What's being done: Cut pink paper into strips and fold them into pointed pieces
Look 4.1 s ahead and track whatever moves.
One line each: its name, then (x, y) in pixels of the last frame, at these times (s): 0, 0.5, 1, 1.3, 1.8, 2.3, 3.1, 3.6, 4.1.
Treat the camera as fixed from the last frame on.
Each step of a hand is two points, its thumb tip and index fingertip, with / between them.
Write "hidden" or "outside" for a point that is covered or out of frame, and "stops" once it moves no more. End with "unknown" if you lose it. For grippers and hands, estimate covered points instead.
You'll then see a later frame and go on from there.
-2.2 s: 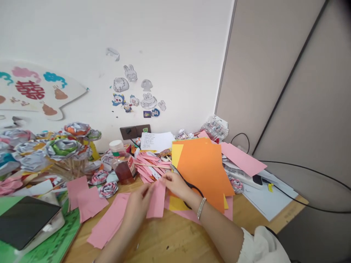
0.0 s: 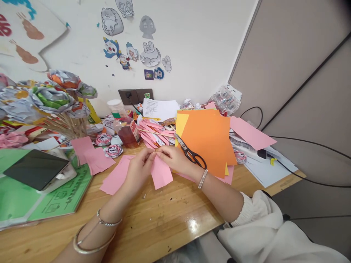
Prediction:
small pink paper piece: (161, 172) (160, 170) (162, 170) (162, 159) (160, 149) (157, 162) (158, 166) stops
left hand: (157, 153)/(158, 156) (159, 153)/(156, 156) (159, 153)/(155, 161) (156, 152)/(151, 159) (161, 156)/(157, 156) (154, 152)/(154, 156) (154, 151)/(156, 157) (153, 151)/(154, 153) (152, 150)/(154, 154)
right hand: (158, 154)/(158, 158) (159, 153)/(162, 161) (159, 153)/(159, 159) (163, 148)/(160, 150) (164, 147)/(165, 151) (161, 145)/(161, 154) (154, 154)/(157, 153) stops

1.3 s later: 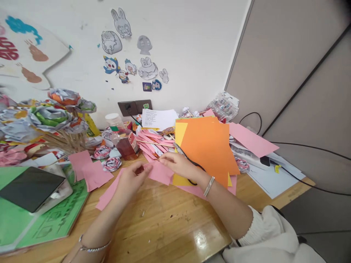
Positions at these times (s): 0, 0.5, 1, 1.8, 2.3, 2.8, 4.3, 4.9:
small pink paper piece: (161, 172) (160, 162) (156, 176) (157, 181) (156, 183) (157, 181) (157, 177) (151, 158)
left hand: (154, 166)/(150, 173) (160, 169)/(157, 169) (153, 166)/(153, 169) (152, 165)/(155, 171) (151, 165)/(153, 167) (151, 164)/(153, 168) (152, 168)/(154, 170) (147, 163)/(146, 168)
right hand: (162, 161)/(160, 163) (163, 159)/(164, 164) (159, 157)/(160, 167) (152, 168)/(156, 167) (151, 168)/(155, 168) (152, 168)/(155, 168) (156, 167)/(154, 168) (150, 175)/(149, 171)

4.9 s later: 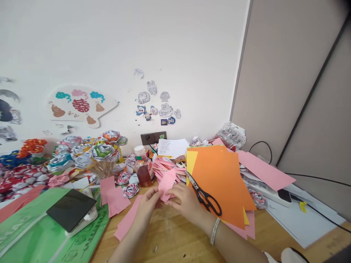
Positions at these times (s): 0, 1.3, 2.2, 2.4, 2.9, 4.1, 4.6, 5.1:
small pink paper piece: (167, 184) (167, 186) (167, 189) (166, 187) (169, 188) (168, 195) (172, 201) (172, 197)
left hand: (164, 189)/(163, 194) (175, 195)/(171, 195) (175, 199)/(171, 198) (173, 197)/(169, 198) (171, 197)/(166, 202) (165, 191)/(162, 197) (170, 195)/(168, 203) (167, 194)/(167, 201)
right hand: (166, 201)/(165, 197) (173, 194)/(168, 189) (174, 192)/(169, 187) (173, 188)/(173, 183) (176, 182)/(175, 184) (175, 187)/(171, 185) unknown

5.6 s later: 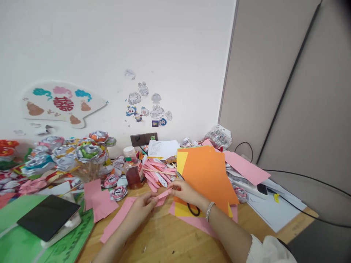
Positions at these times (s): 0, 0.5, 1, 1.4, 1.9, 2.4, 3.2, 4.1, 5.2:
small pink paper piece: (163, 197) (163, 202) (163, 202) (164, 204) (165, 202) (165, 203) (164, 205) (163, 206) (165, 203)
left hand: (160, 198)/(161, 200) (161, 199)/(161, 204) (159, 200)/(161, 197) (160, 202)/(164, 198) (164, 200)/(166, 200) (165, 200)/(165, 206) (163, 200)/(165, 198) (160, 201)/(164, 197) (164, 204)/(167, 202)
right hand: (168, 192)/(168, 191) (167, 195)/(170, 200) (168, 194)/(170, 200) (167, 197)/(168, 202) (165, 199)/(166, 201) (163, 200)/(165, 203) (167, 198)/(167, 203) (169, 196)/(163, 198) (170, 191)/(163, 190)

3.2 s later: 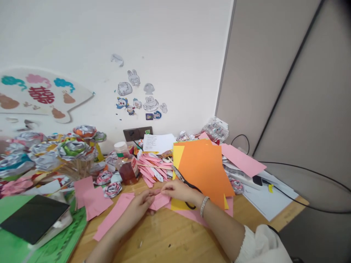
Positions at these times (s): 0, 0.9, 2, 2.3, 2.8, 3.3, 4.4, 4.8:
small pink paper piece: (159, 199) (159, 200) (160, 197) (158, 184) (157, 200) (157, 188) (157, 193) (159, 194)
left hand: (157, 194)/(161, 192) (155, 195)/(159, 191) (158, 198)/(162, 195) (158, 189)/(157, 191) (155, 188)/(152, 192) (153, 189)/(152, 183) (158, 192)/(157, 192) (159, 191)/(157, 191)
right hand: (162, 192)/(162, 196) (164, 190)/(158, 192) (165, 185)/(158, 184) (166, 177)/(163, 174) (159, 195)/(164, 200) (164, 186)/(161, 185) (161, 191)/(160, 193) (160, 191)/(160, 191)

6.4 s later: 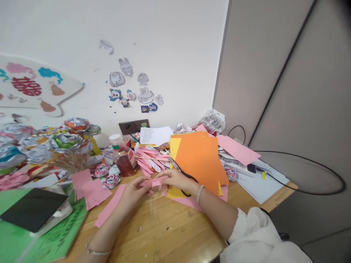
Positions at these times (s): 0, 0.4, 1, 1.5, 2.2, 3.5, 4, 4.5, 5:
small pink paper piece: (156, 182) (153, 182) (153, 184) (153, 184) (152, 184) (141, 182) (129, 178) (122, 178) hidden
left hand: (154, 183)/(152, 181) (154, 183)/(153, 183) (154, 182)/(154, 187) (153, 182)/(154, 180) (155, 183)/(153, 179) (137, 174)/(138, 179) (115, 171)/(119, 176) (112, 170)/(117, 173) unknown
right hand: (158, 182)/(153, 180) (154, 183)/(154, 185) (154, 183)/(157, 188) (156, 184)/(154, 185) (156, 183)/(155, 182) (148, 185)/(154, 195) (157, 180)/(160, 190) unknown

